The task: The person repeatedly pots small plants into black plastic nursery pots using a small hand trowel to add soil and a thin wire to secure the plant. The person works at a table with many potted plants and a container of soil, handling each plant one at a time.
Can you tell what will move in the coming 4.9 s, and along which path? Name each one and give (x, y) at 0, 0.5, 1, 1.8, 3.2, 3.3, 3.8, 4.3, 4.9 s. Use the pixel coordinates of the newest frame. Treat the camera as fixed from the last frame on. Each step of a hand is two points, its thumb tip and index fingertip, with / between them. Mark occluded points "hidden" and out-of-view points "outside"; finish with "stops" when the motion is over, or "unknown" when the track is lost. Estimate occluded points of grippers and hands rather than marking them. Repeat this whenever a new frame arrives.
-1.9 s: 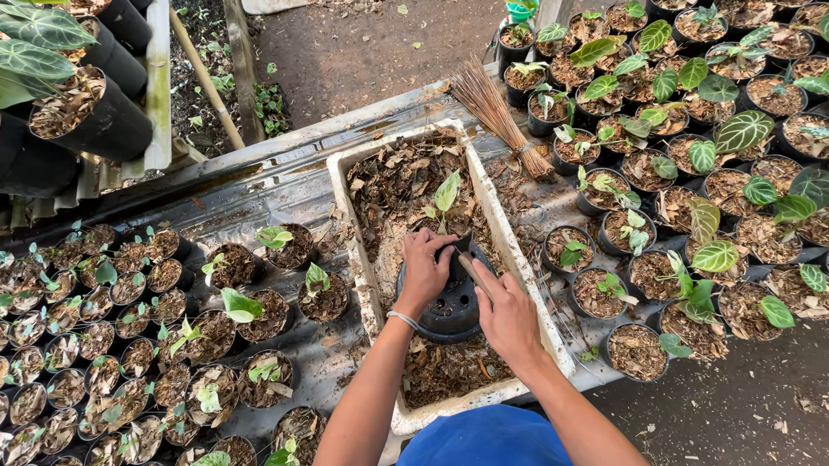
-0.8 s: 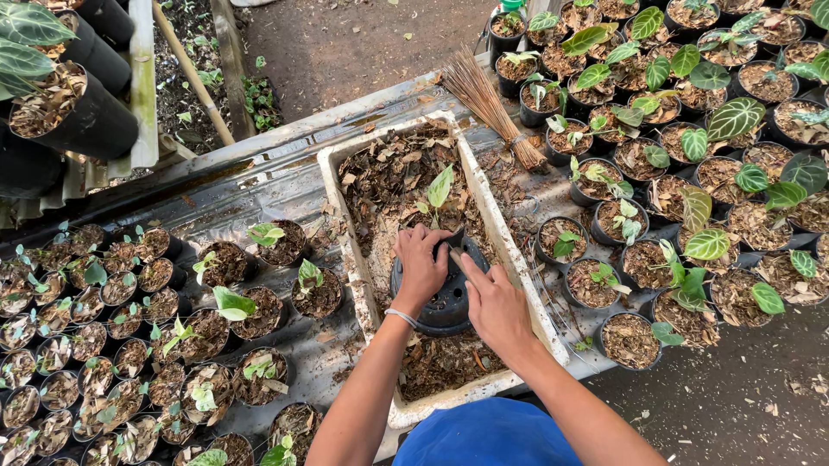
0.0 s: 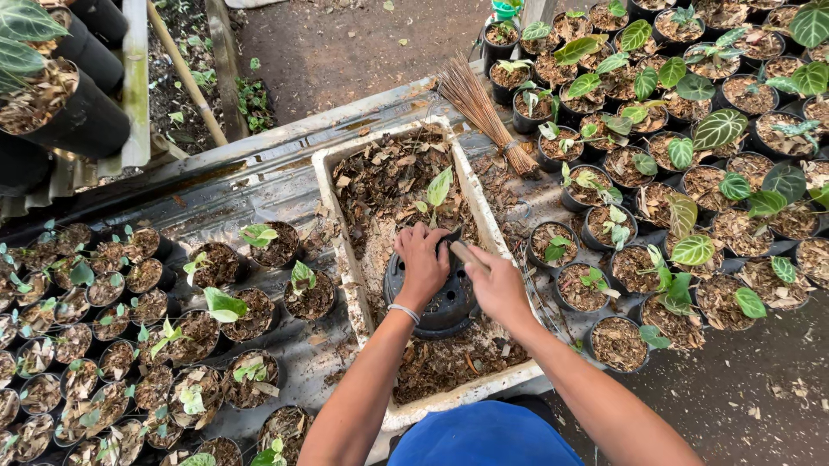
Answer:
small black pot with pale-leaved seedling: (435, 228) (436, 227) (433, 226) (437, 224) (433, 226) (431, 226) (431, 224) (427, 229) (438, 265)
left hand: (443, 246)/(446, 235) (446, 243)/(448, 234) (444, 242)/(446, 232) (447, 241)/(450, 230) (448, 241)/(451, 231) (445, 241)/(448, 230) (446, 240)/(448, 228) (441, 247)/(437, 235) (444, 304)/(440, 296)
right hand: (470, 268)/(471, 247) (477, 279)/(464, 246) (482, 276)/(456, 249) (480, 271)/(463, 241) (475, 270)/(467, 235) (474, 269)/(472, 237) (471, 272)/(463, 243) (460, 277)/(469, 258) (561, 335)/(567, 325)

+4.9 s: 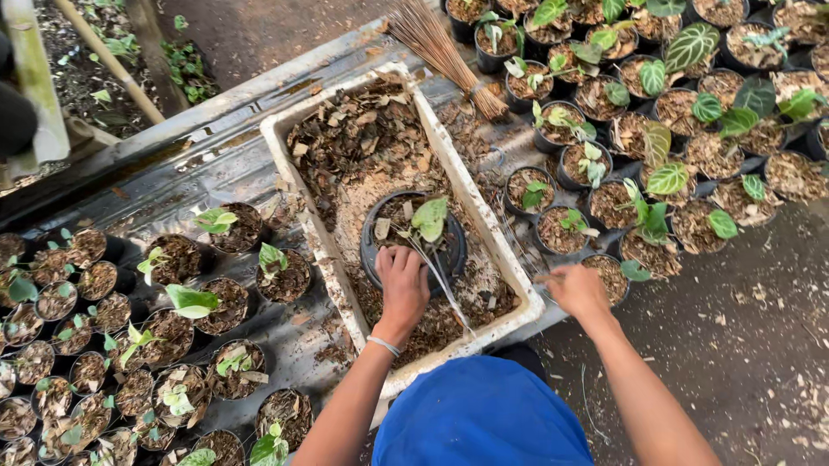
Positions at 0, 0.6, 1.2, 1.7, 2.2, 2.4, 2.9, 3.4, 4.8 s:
thin wire: (522, 252) (519, 251) (525, 248) (496, 279) (458, 319) (450, 307) (452, 303) (445, 277) (430, 252)
left hand: (425, 268)/(421, 260) (401, 276)/(398, 258) (362, 224)/(362, 223) (392, 300)/(393, 292) (454, 324)/(459, 321) (442, 306)/(445, 299) (450, 307)/(448, 304) (432, 274)/(425, 261) (421, 261)/(422, 251)
right hand: (545, 281)/(550, 270) (526, 269)/(527, 265) (533, 255)/(540, 246) (478, 303)/(473, 292) (463, 325)/(466, 320) (457, 313)/(463, 310) (459, 297)/(461, 294) (451, 278)/(462, 278) (437, 260)/(435, 246)

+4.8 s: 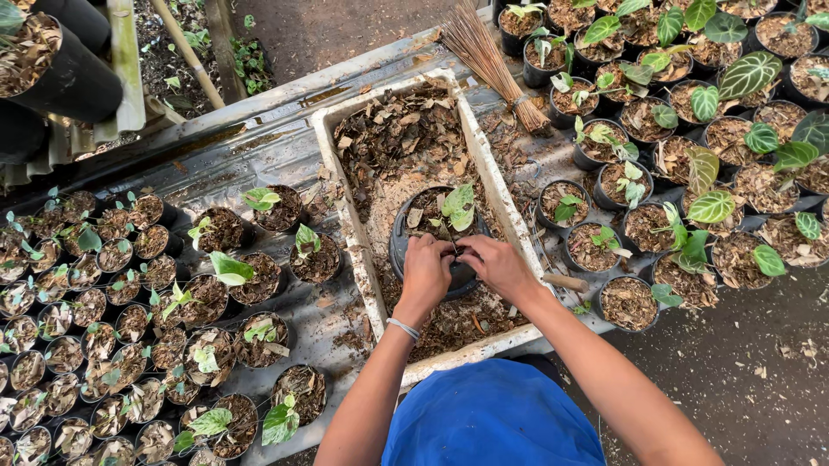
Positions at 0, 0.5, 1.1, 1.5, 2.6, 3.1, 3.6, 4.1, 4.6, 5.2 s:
thin wire: (456, 251) (456, 254) (461, 247) (461, 249) (454, 248) hidden hidden hidden (452, 165) (447, 146)
left hand: (447, 258)/(449, 249) (453, 260)/(451, 252) (463, 254)/(454, 258) (459, 247)/(452, 256) (451, 244)/(449, 249) unknown

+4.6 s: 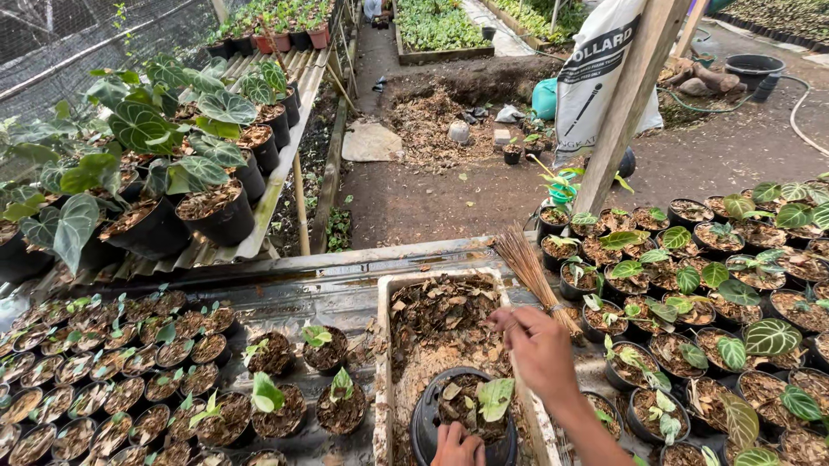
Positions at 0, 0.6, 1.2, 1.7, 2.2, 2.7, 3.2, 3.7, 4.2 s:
small black pot with pale-leaved seedling: (473, 406) (476, 409) (447, 408) (432, 432) (344, 451) outside outside stops
small black pot with green-leaved seedling: (341, 405) (341, 405) (341, 405) (341, 405) (341, 405) (341, 405) (341, 405) (342, 401) (349, 385)
thin wire: (490, 349) (493, 335) (444, 335) (416, 376) (316, 416) (300, 463) hidden hidden hidden
left hand: (484, 446)/(480, 443) (455, 435)/(456, 430) (443, 441)/(405, 412) outside/(418, 441) outside outside (409, 462)/(405, 441) (355, 418)/(354, 419) (346, 411)/(356, 417)
right hand: (500, 318)/(490, 321) (506, 292)/(504, 286) (450, 288)/(452, 293) (422, 340)/(418, 342) (310, 399)/(320, 395) (292, 451)/(296, 444) outside/(309, 461) outside outside

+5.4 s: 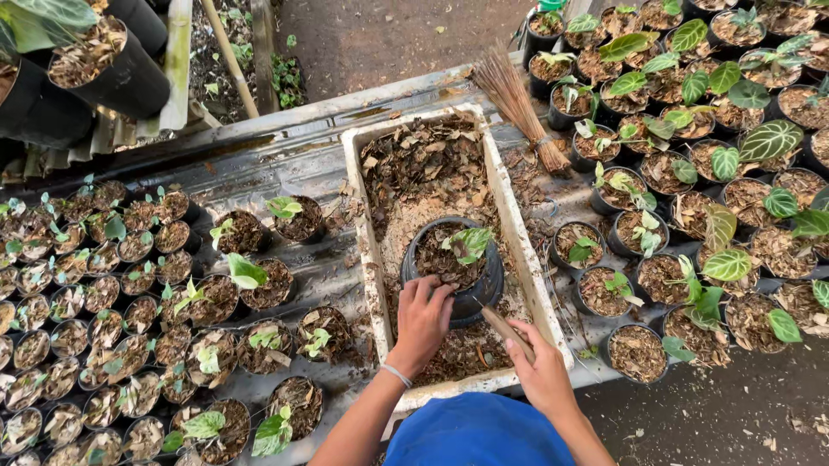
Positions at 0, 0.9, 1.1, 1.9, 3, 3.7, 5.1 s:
small black pot with green-leaved seedling: (452, 255) (456, 233) stops
small wooden-handled trowel: (501, 326) (491, 272) (494, 271) (492, 264) (495, 262) (491, 255) (498, 261)
left hand: (449, 299)/(449, 287) (467, 250)/(465, 240) (471, 252)/(472, 241) (472, 250)/(474, 241) stops
right hand: (509, 340)/(510, 320) (494, 290)/(500, 268) (498, 289)/(505, 268) (497, 276)/(505, 265) (504, 279)/(504, 275) (503, 275)/(503, 271) (505, 274)/(510, 264)

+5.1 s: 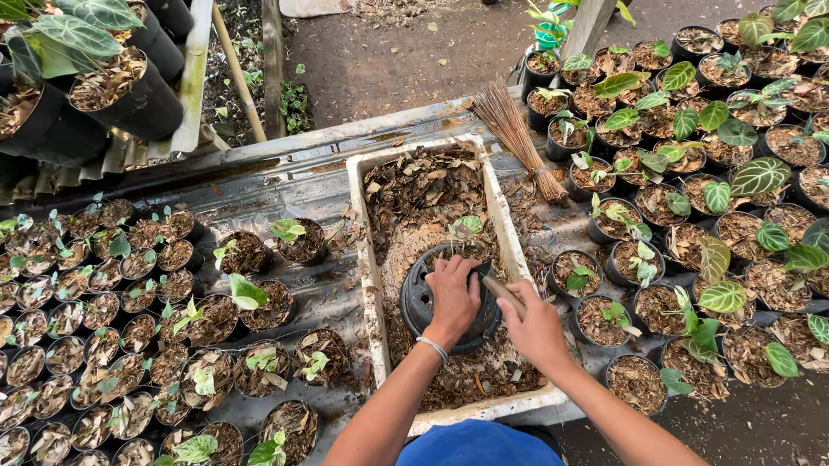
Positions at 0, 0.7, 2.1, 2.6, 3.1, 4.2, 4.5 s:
small black pot with green-leaved seedling: (460, 256) (459, 257) (456, 275) (450, 280) stops
small wooden-handled trowel: (496, 287) (488, 290) hidden (554, 346) stops
left hand: (475, 276)/(478, 265) (472, 275)/(475, 263) (459, 318)/(458, 311) (454, 322)/(453, 313) (455, 322)/(453, 313) (435, 323)/(440, 308) (416, 338)/(420, 323)
right hand: (503, 301)/(509, 290) (494, 308)/(503, 296) (513, 379)/(524, 368) (562, 342)/(568, 345) (560, 349)/(570, 352) (570, 395)/(578, 396) (547, 412)/(567, 404)

